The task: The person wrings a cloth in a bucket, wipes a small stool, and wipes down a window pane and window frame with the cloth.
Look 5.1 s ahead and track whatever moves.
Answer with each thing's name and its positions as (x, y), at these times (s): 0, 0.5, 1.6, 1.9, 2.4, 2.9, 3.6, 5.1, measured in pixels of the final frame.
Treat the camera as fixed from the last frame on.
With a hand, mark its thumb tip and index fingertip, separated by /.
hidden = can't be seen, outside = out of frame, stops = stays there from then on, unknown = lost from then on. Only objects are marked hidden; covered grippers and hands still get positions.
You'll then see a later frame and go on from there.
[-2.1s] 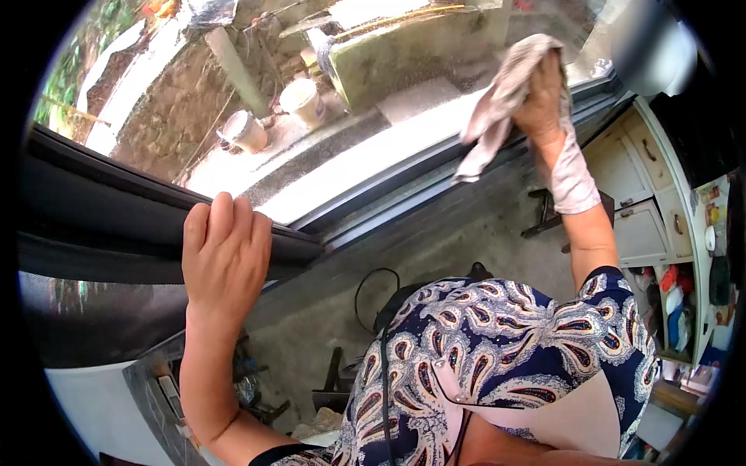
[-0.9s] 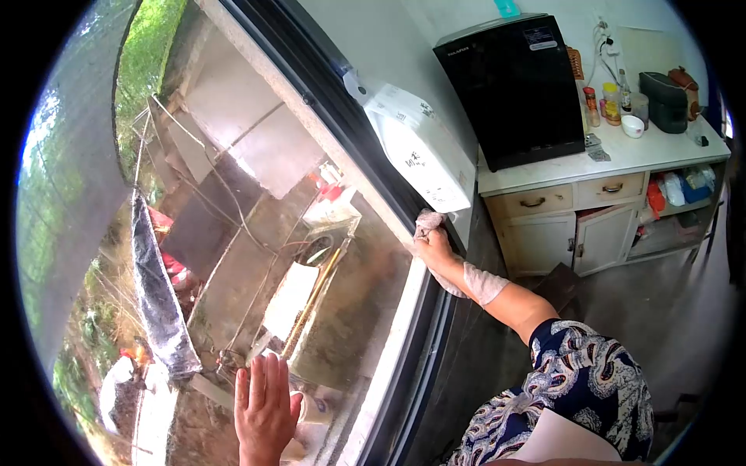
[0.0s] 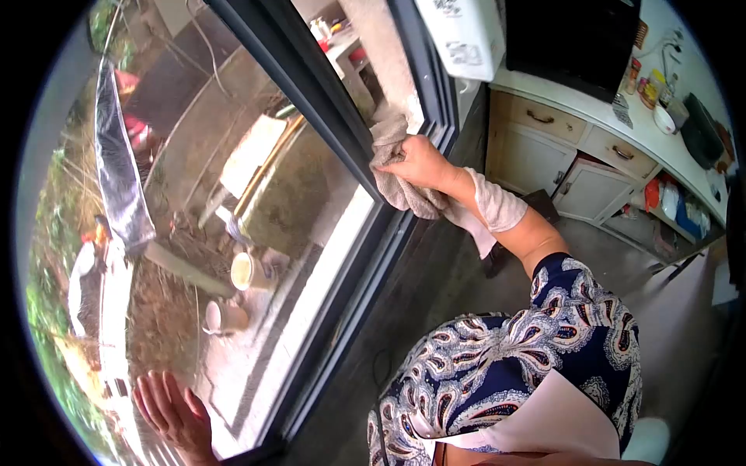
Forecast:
beige cleaning cloth: (402, 181) (337, 262) (328, 339) (343, 358) (354, 377) (367, 356) (348, 343) (385, 454)
dark-framed sliding glass window: (204, 233) (173, 302) outside outside outside outside (179, 460) (179, 460)
left hand: (181, 390)/(163, 372) (273, 307)/(274, 287) (218, 457)/(200, 444) (220, 456)/(198, 442) (226, 443)/(206, 433) (231, 437)/(212, 429) (360, 383)/(339, 391) outside
right hand: (376, 167)/(385, 157) (335, 276)/(317, 253) (345, 358)/(316, 352) (331, 390)/(310, 399) (306, 402)/(303, 398) (314, 393)/(315, 389) (291, 332)/(282, 319) (402, 380)/(362, 374)

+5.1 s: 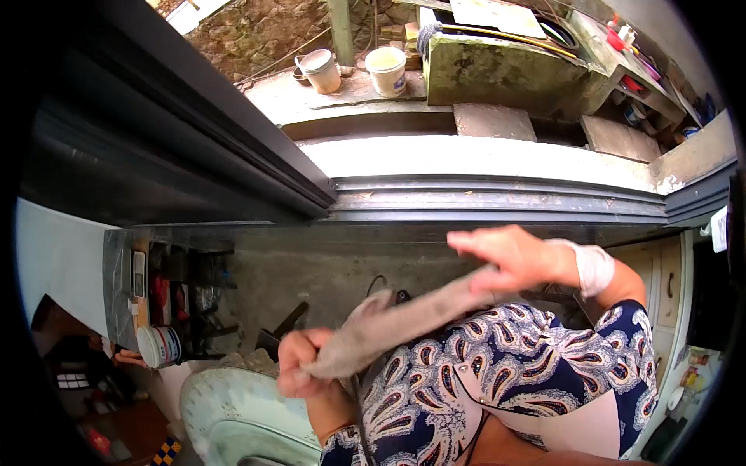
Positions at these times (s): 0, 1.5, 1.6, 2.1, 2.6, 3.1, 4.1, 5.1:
beige cleaning cloth: (390, 324) (445, 199) (452, 201) (422, 232) (421, 205) (431, 206) (432, 216) (475, 216)
left hand: (296, 367)/(301, 357) (430, 279)/(431, 245) (420, 283)/(416, 251) (398, 316)/(402, 297) (411, 315)/(412, 294) (421, 302)/(428, 279) (427, 301)/(434, 279) (451, 293)/(464, 275)
right hand: (475, 286)/(457, 242) (442, 110)/(440, 93) (491, 119)/(486, 102) (421, 188)/(403, 172) (399, 233)/(377, 218) (412, 220)/(403, 210) (418, 207)/(406, 183) (467, 149)/(459, 144)

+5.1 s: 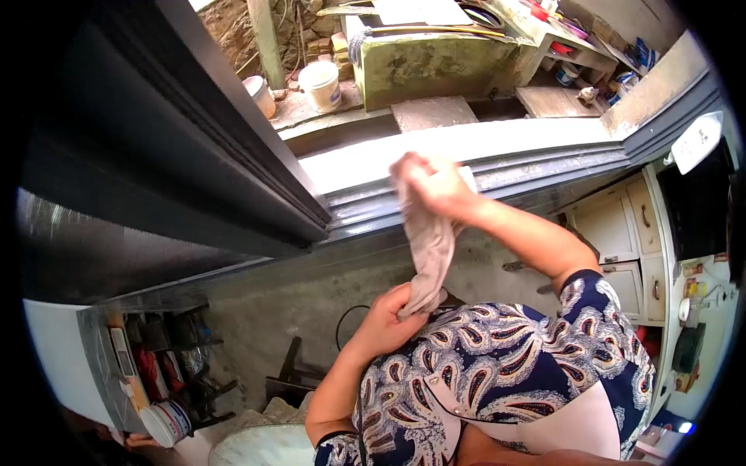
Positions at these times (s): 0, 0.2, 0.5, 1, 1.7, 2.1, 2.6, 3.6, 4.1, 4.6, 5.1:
beige cleaning cloth: (429, 233) (417, 244) (417, 242) (425, 246) (525, 222) (422, 241) (389, 234) (557, 180) (588, 234) (609, 258) (634, 175)
left hand: (424, 314)/(433, 293) (416, 317)/(422, 294) (415, 321)/(419, 296) (415, 311)/(423, 284) (468, 306)/(484, 292) (373, 287)/(382, 263) (331, 257)/(334, 239) (533, 170)/(542, 163) (589, 275)/(604, 256) (582, 205)/(587, 202) (609, 229)/(616, 226)
right hand: (406, 166)/(397, 161) (357, 210)/(343, 200) (378, 215)/(351, 199) (425, 198)/(409, 188) (572, 164)/(575, 146) (408, 205)/(409, 180) (363, 245)/(355, 227) (575, 156)/(572, 138) (566, 262)/(588, 228) (621, 254)/(622, 244) (638, 160)/(641, 155)

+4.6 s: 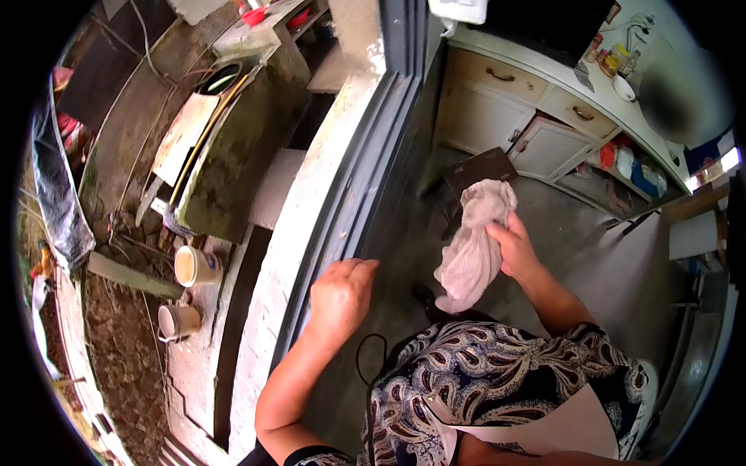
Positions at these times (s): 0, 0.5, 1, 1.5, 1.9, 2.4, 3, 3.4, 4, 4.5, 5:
beige cleaning cloth: (476, 245) (423, 101) (432, 88) (471, 155) (423, 139) (421, 144) (416, 134) (414, 134) (407, 156) (430, 126) (419, 140)
left hand: (372, 279)/(375, 269) (427, 261)/(433, 246) (400, 175)/(379, 133) (493, 220)/(490, 224) (462, 221)/(460, 214) (457, 190)/(458, 187) (452, 172)/(452, 169) (445, 164)/(446, 160) (445, 198)/(447, 191) (457, 179)/(459, 169) (441, 172)/(442, 165)
right hand: (485, 225)/(479, 204) (410, 82)/(410, 68) (460, 45)/(441, 46) (482, 63)/(475, 67) (408, 71)/(405, 62) (393, 101)/(394, 101) (388, 83)/(387, 70) (391, 85)/(395, 75) (376, 138)/(375, 134) (417, 72)/(418, 65) (409, 93)/(413, 88)

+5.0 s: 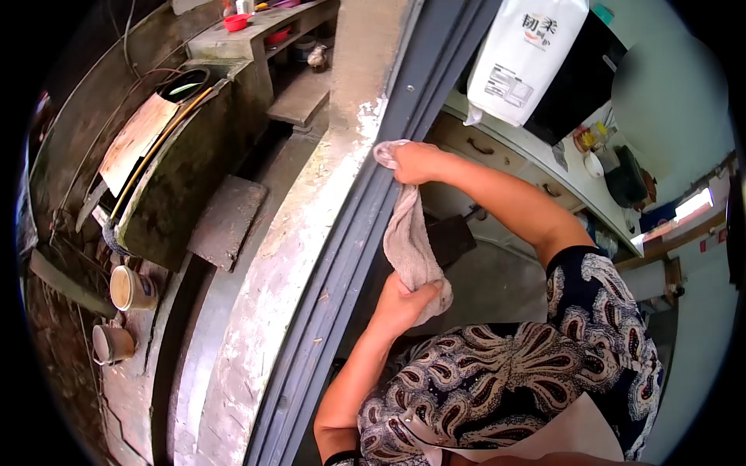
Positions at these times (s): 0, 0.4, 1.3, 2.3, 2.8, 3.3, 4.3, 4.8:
beige cleaning cloth: (409, 235) (400, 248) (407, 260) (408, 308) (409, 255) (380, 370) (352, 431) (345, 427)
left hand: (438, 285)/(437, 275) (436, 307)/(437, 293) (452, 334)/(456, 325) (438, 346)/(427, 328) (442, 309)/(430, 294) (429, 396)/(415, 381) (387, 450)/(362, 435) outside/(370, 463)
right hand: (401, 172)/(405, 164) (388, 169)/(384, 168) (424, 199)/(423, 192) (381, 267)/(375, 262) (396, 177)/(396, 171) (321, 342)/(320, 337) (298, 397)/(294, 397) (312, 365)/(301, 362)

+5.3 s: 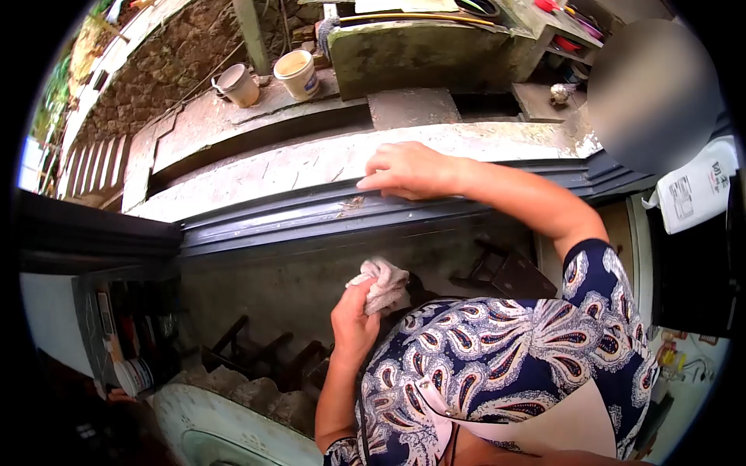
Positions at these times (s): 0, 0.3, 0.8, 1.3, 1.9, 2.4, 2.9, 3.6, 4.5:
beige cleaning cloth: (382, 285) (387, 295) (380, 301) (381, 291) (378, 293) (380, 290) (378, 293) (382, 289) (377, 285)
left hand: (373, 305)/(376, 280) (378, 317)/(375, 294) (375, 325)/(371, 304) (374, 320)/(373, 298) (375, 320)/(373, 298) (374, 319)/(373, 295) (375, 316)/(372, 294) (376, 315)/(376, 294) (369, 312)/(371, 286)
right hand: (390, 199)/(367, 191) (361, 204)/(336, 206) (331, 131)/(328, 129) (350, 208)/(345, 201) (336, 116)/(311, 108) (332, 210)/(330, 201) (375, 112)/(364, 117) (380, 183)/(366, 176) (426, 142)/(415, 138)

